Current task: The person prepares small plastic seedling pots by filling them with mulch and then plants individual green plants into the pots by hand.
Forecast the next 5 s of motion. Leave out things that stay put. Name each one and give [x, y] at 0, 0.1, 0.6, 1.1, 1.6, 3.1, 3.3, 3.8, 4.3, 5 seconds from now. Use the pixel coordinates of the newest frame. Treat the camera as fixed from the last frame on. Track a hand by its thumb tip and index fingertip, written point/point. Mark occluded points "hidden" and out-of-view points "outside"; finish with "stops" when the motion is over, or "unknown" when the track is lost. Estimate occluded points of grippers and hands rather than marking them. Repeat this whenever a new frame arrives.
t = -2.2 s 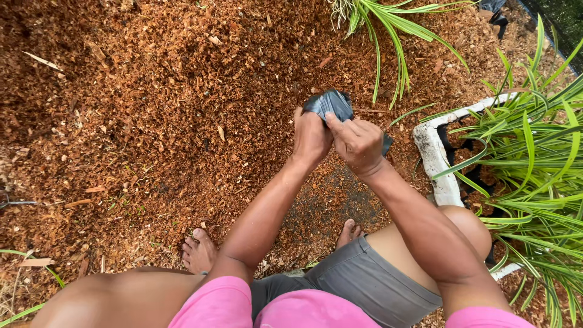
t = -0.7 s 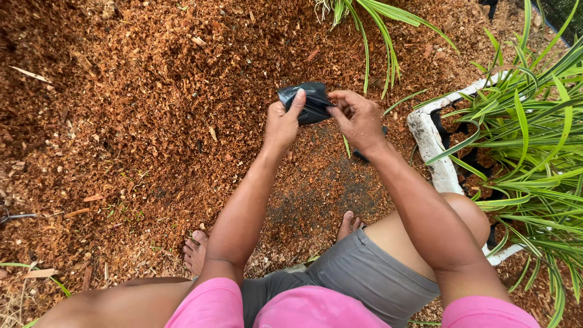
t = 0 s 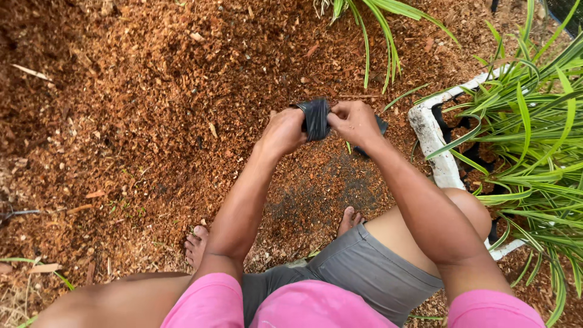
black plastic seedling bag: [314, 119] [308, 133] [293, 163] [294, 153] [301, 164] [303, 155] [307, 155] [314, 144] [300, 157] [315, 161]
left hand: [301, 143]/[303, 129] [297, 151]/[301, 143] [250, 137]/[233, 123] [255, 159]/[244, 153] [318, 144]/[308, 146] [315, 175]/[307, 174] [311, 213]/[321, 197] [286, 139]/[280, 143] [295, 174]/[299, 166] [319, 151]/[309, 164]
right hand: [328, 116]/[330, 120] [318, 114]/[313, 112] [302, 161]/[302, 158] [304, 160]/[296, 150] [303, 144]/[293, 141] [302, 151]/[312, 150] [316, 152]/[322, 157] [321, 145]/[327, 138] [304, 160]/[306, 162] [306, 148]/[311, 151]

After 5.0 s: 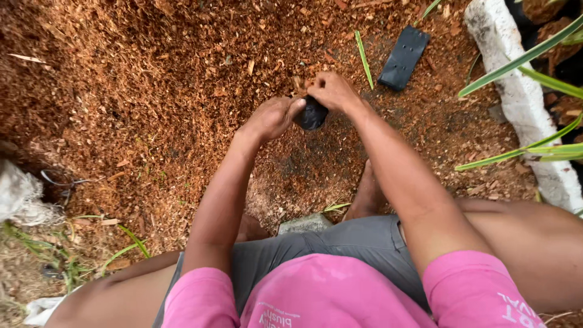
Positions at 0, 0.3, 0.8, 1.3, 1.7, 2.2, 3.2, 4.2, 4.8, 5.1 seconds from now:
small green seedling: hidden hidden hidden hidden hidden hidden outside [280, 111] stops
large green seedling: hidden hidden hidden hidden hidden outside outside outside [194, 3] [149, 28]
dry brown leaf strip: hidden hidden hidden hidden hidden hidden hidden hidden [321, 42] [321, 20]
left hand: [307, 102]/[304, 117] [299, 112]/[301, 126] [296, 119]/[300, 104] [308, 132]/[305, 121] [305, 134]/[309, 123] [259, 100]/[243, 82] [264, 95]/[251, 83] [272, 55]/[296, 40] [233, 63]/[244, 60] [195, 60]/[163, 58]
right hand: [308, 93]/[317, 95] [297, 101]/[306, 107] [311, 115]/[318, 117] [311, 109]/[323, 120] [317, 104]/[324, 110] outside outside [298, 99]/[301, 82] [346, 57]/[344, 58] [333, 51]/[332, 52]

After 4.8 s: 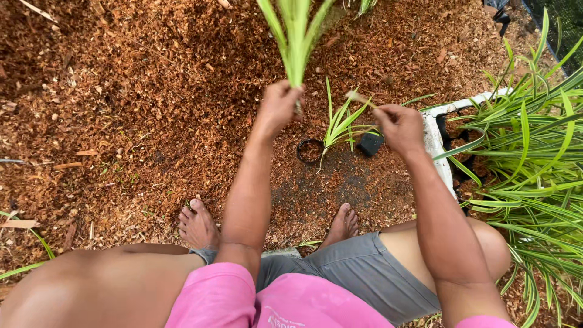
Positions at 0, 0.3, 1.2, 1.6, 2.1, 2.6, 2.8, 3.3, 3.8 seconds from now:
small green seedling: [341, 128] [341, 128] [335, 105] [101, 9] [318, 60] [413, 106] [404, 102] [380, 104] [379, 104]
large green seedling: [295, 41] [234, 41] [225, 52] [225, 52] [225, 52] [230, 54] [223, 52] hidden hidden
dry brown leaf strip: [362, 99] [380, 85] [451, 60] [289, 73] hidden hidden hidden hidden hidden
left hand: [303, 90]/[306, 91] [260, 78]/[226, 66] [301, 107]/[305, 103] [119, 30]/[118, 8] [266, 107]/[279, 96] [252, 90]/[243, 99] [248, 99]/[239, 101] [241, 30]/[244, 20] [308, 142]/[310, 142]
right hand: [377, 114]/[374, 114] [382, 105]/[379, 106] [536, 68]/[530, 66] [278, 96]/[274, 96] [318, 113]/[311, 80] [380, 116]/[379, 125] [368, 114]/[367, 120] [339, 122]/[342, 124] [351, 123]/[352, 125]

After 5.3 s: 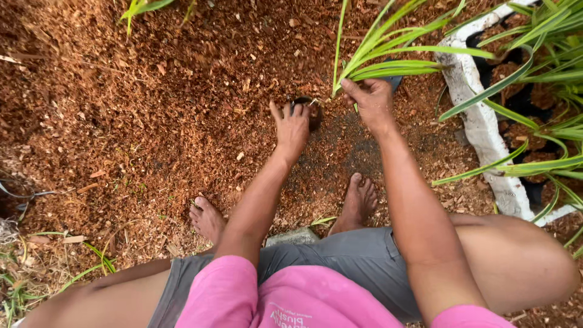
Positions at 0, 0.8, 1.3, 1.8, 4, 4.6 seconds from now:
black plastic seedling bag: [308, 114] [309, 118] [309, 123] [305, 123] [317, 128] [319, 130]
small green seedling: [372, 59] [357, 67] [335, 89] [332, 84] [339, 125] [327, 145]
left hand: [303, 126]/[307, 110] [300, 134]/[312, 123] [302, 118]/[305, 114] [233, 98]/[237, 91] [291, 119]/[306, 105] [310, 119]/[319, 114]
right hand: [342, 81]/[345, 84] [331, 93]/[334, 92] [316, 113]/[318, 115] [310, 108]/[316, 107] [350, 127]/[343, 124] [319, 138]/[316, 132]

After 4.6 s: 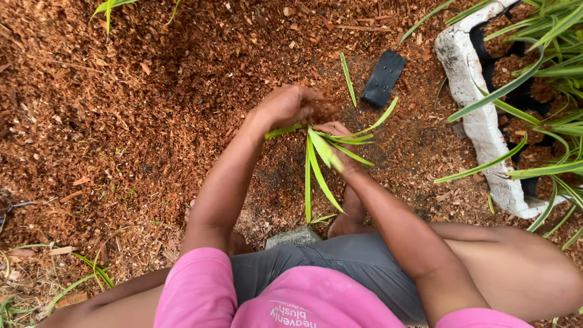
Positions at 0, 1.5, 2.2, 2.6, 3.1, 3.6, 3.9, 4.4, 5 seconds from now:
black plastic seedling bag: [317, 128] [307, 115] [311, 123] [314, 121] [309, 121] [314, 117] [321, 125] [311, 133] [318, 116]
small green seedling: [326, 143] [305, 95] [316, 95] [317, 108] [327, 89] [320, 90] [322, 90] [306, 114] [337, 72]
left hand: [310, 119]/[319, 112] [287, 115]/[281, 98] [304, 134]/[300, 112] [305, 120]/[295, 100] [291, 145]/[280, 134] [302, 120]/[299, 97] [320, 128]/[311, 122] [251, 115]/[248, 101] [306, 114]/[300, 101]
right hand: [317, 136]/[314, 129] [308, 92]/[308, 81] [313, 116]/[314, 99] [318, 138]/[317, 103] [316, 121]/[320, 108] [325, 124]/[323, 99] [329, 120]/[324, 112] [328, 126]/[333, 104] [320, 110]/[323, 107]

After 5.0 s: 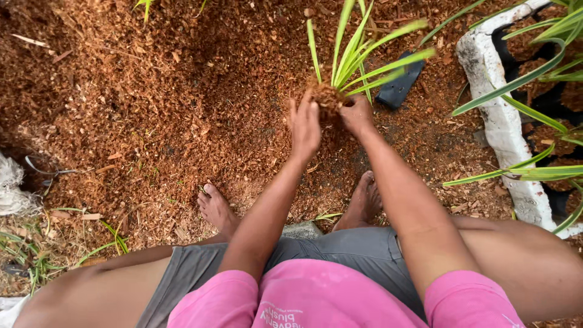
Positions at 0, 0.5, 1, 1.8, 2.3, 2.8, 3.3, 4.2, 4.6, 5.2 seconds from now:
black plastic seedling bag: [330, 111] [324, 119] [329, 118] [332, 118] [333, 123] [328, 121] [325, 126] [319, 114] [329, 116] [327, 120]
small green seedling: [351, 68] [337, 83] [339, 83] [340, 85] [333, 106] [319, 101] [308, 102] [336, 81] [345, 77] [333, 91]
left hand: [314, 104]/[311, 93] [316, 122]/[318, 102] [323, 121]/[320, 98] [325, 125]/[324, 121] [327, 119]/[324, 105] [332, 125]/[315, 95] [314, 111]/[312, 98] [295, 97]/[307, 81] [330, 111]/[326, 101] [315, 119]/[317, 106]
right hand: [332, 105]/[336, 103] [334, 114]/[339, 107] [334, 118]/[340, 122] [346, 101]/[347, 94] [344, 110]/[344, 106] [342, 109]/[338, 102] [335, 121]/[337, 126] [327, 110]/[334, 105] [330, 98]/[331, 102] [334, 127]/[339, 105]

